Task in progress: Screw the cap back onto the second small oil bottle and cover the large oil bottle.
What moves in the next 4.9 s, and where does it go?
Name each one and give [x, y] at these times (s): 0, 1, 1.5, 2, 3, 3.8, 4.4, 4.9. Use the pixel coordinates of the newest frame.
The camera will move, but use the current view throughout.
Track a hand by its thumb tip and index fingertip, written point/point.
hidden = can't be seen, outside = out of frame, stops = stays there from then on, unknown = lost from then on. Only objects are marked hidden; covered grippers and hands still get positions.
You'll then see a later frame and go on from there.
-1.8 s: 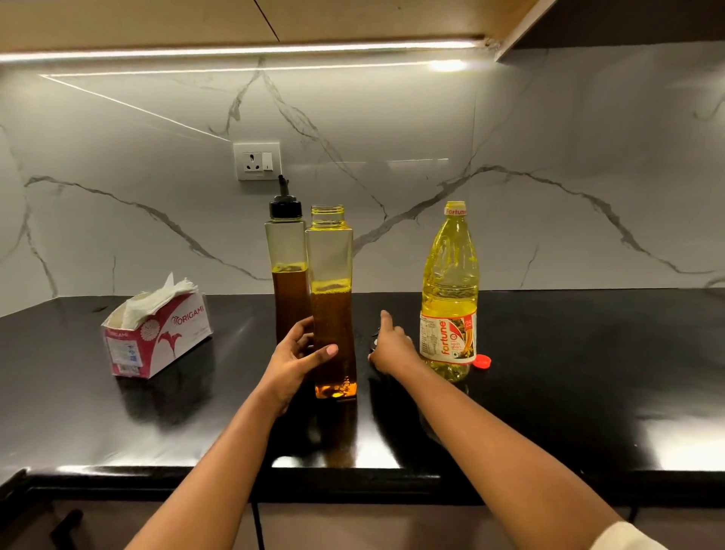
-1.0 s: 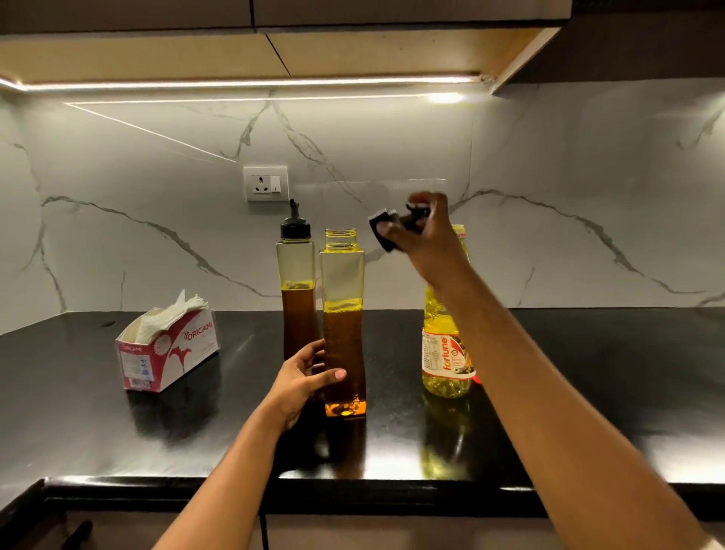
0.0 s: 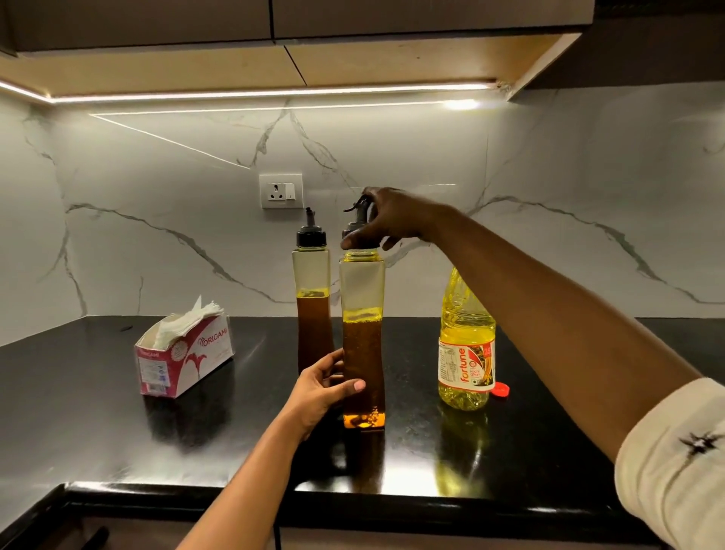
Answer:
right hand: [343, 240]/[356, 210] [369, 236]/[355, 213] [371, 241]/[357, 212] [368, 236]/[359, 218] [365, 225]/[369, 207] [346, 241]/[357, 231] [338, 241]/[361, 226] [339, 242]/[361, 224]

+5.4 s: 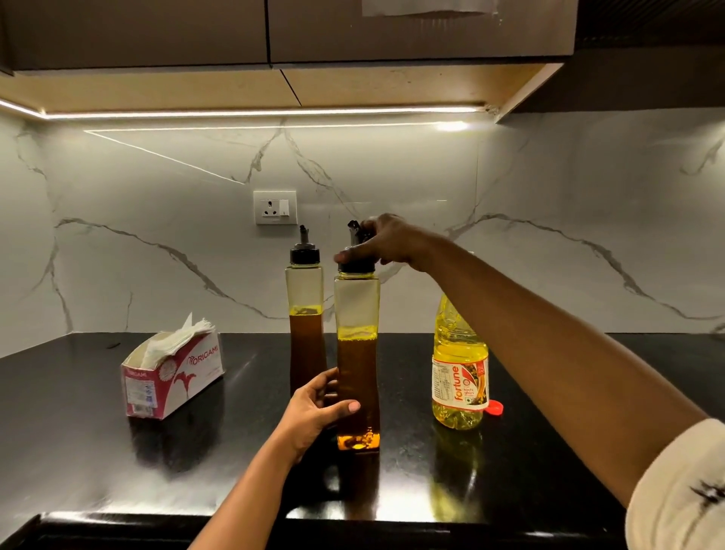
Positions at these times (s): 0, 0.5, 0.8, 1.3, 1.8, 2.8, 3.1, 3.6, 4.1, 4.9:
right hand: [334, 257]/[349, 242] [346, 267]/[350, 255] [357, 233]/[357, 234] [336, 243]/[357, 240] [345, 260]/[347, 251] [324, 257]/[347, 259] [339, 275]/[337, 267] [330, 255]/[350, 257] [339, 270]/[342, 264] [368, 421]/[374, 379]

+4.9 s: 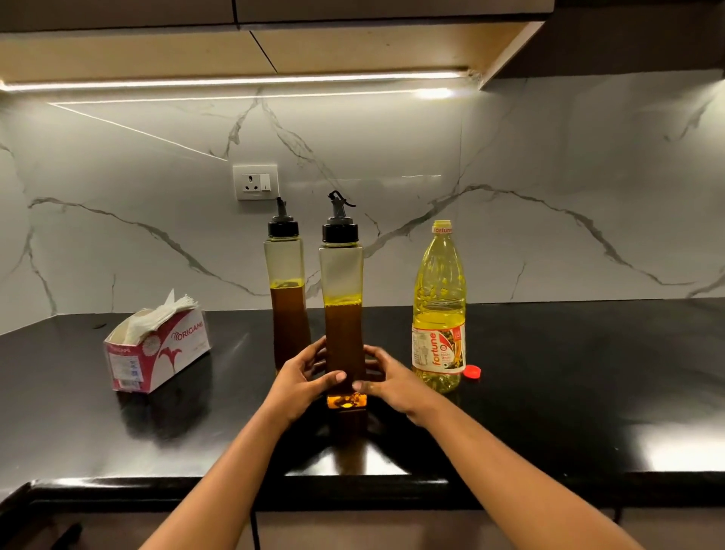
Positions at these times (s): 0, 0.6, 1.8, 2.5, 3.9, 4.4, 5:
small oil dispenser bottle: [343, 321] [343, 303] stops
large Fortune oil bottle: [439, 308] [439, 308] [442, 304] [410, 318] stops
red bottle cap: [472, 371] [472, 371] [472, 368] [453, 267] [404, 229] stops
left hand: [347, 379]/[328, 337] [339, 361]/[327, 333] [464, 326]/[417, 292] [435, 338]/[376, 290] [423, 309]/[398, 279] [422, 309]/[396, 280] [431, 311]/[394, 279]
right hand: [349, 386]/[356, 348] [348, 361]/[356, 335] [466, 372]/[462, 361] [453, 260]/[450, 251] [392, 225]/[401, 225] [394, 218]/[398, 224] [387, 222]/[413, 211]

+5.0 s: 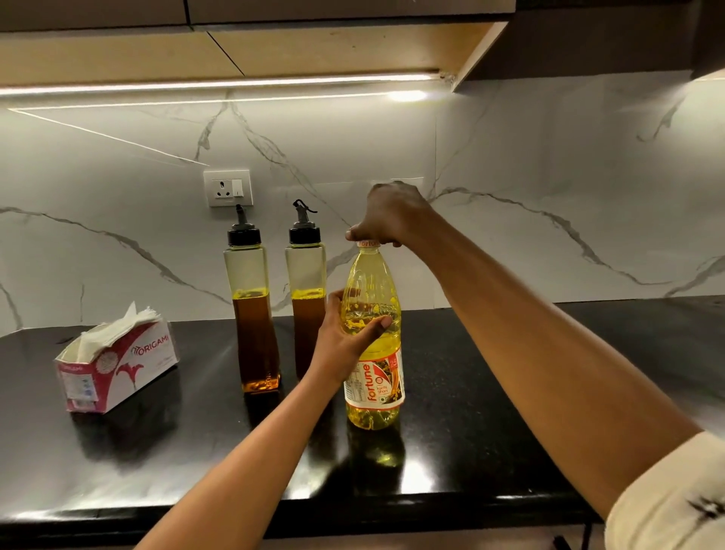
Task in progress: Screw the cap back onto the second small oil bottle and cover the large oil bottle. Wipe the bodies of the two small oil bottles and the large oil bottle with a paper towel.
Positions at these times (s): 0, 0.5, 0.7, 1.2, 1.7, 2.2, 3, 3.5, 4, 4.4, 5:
large Fortune oil bottle: [372, 335] [372, 333] [366, 329] [390, 314] [400, 304] stops
red bottle cap: [367, 239] [365, 233] [356, 233] [389, 229] [399, 226] stops
white paper towel: hidden hidden hidden hidden hidden hidden [128, 317] [124, 324] [117, 315] [88, 274] [220, 342]
left hand: [392, 322]/[358, 288] [390, 328]/[355, 288] [383, 354]/[346, 307] [392, 354]/[373, 320] [397, 352]/[377, 320] [226, 351]/[225, 335] [109, 359]/[67, 354] [89, 373]/[56, 362] [90, 374]/[54, 363] [83, 369]/[42, 360] [202, 339]/[199, 329]
right hand: [346, 229]/[375, 218] [357, 223]/[380, 245] [384, 318]/[392, 292] [392, 373]/[405, 330] [402, 363]/[415, 322] [345, 326]/[346, 318] [139, 303]/[120, 298] [128, 313]/[115, 316] [110, 295]/[114, 289] [93, 252]/[100, 251] [221, 325]/[227, 319]

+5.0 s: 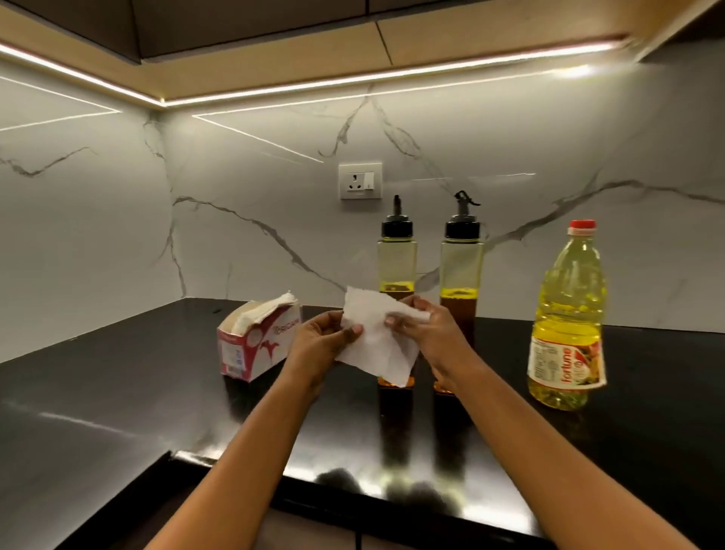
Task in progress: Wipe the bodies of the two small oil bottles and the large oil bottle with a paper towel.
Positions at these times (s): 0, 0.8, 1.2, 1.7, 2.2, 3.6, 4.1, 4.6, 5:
white paper towel: [378, 333] [439, 343] [420, 352] [409, 328] [409, 341] [410, 366] [419, 265] [416, 281] [414, 238]
small oil dispenser bottle: [397, 286] [388, 310] [384, 322] [383, 323] [383, 324] [387, 325] [383, 322] stops
left hand: [360, 329]/[358, 318] [395, 251]/[384, 240] [394, 254]/[378, 244] [389, 258]/[381, 243] [386, 259]/[379, 243] [409, 253]/[379, 233] [378, 254]/[387, 242] stops
right hand: [383, 317]/[389, 312] [461, 329]/[461, 325] [430, 337]/[425, 334] [411, 330]/[402, 327] [414, 340]/[404, 338] [365, 388]/[412, 365] [403, 278]/[418, 259] [403, 287]/[413, 275] [400, 241]/[413, 232]

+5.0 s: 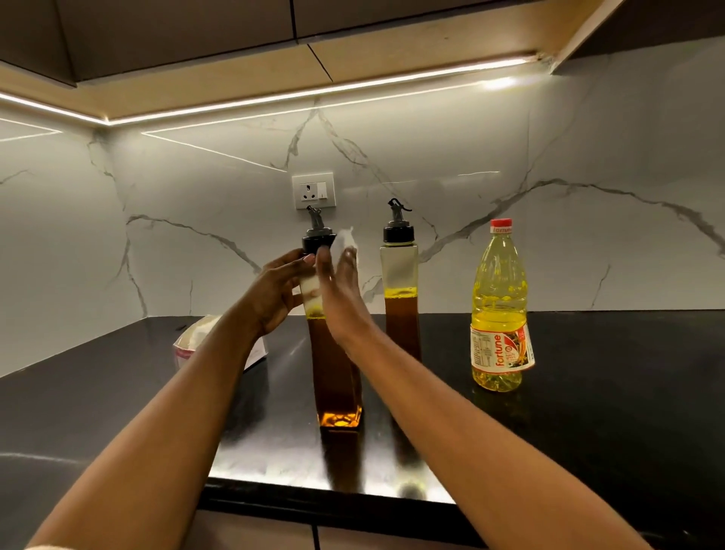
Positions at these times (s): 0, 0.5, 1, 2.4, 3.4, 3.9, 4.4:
white paper towel: [342, 246] [340, 261] [352, 369] [353, 277] [360, 359] [361, 348] [362, 359]
left hand: [313, 259]/[325, 249] [317, 258]/[328, 248] [309, 249]/[317, 243] [319, 257]/[329, 244] [324, 249]/[330, 246] [321, 256]/[324, 247] [310, 258]/[325, 247]
right hand: [318, 251]/[348, 239] [314, 274]/[355, 246] [318, 389]/[355, 365] [332, 270]/[356, 275] [323, 379]/[358, 359] [364, 342]/[350, 345] [336, 342]/[361, 336]

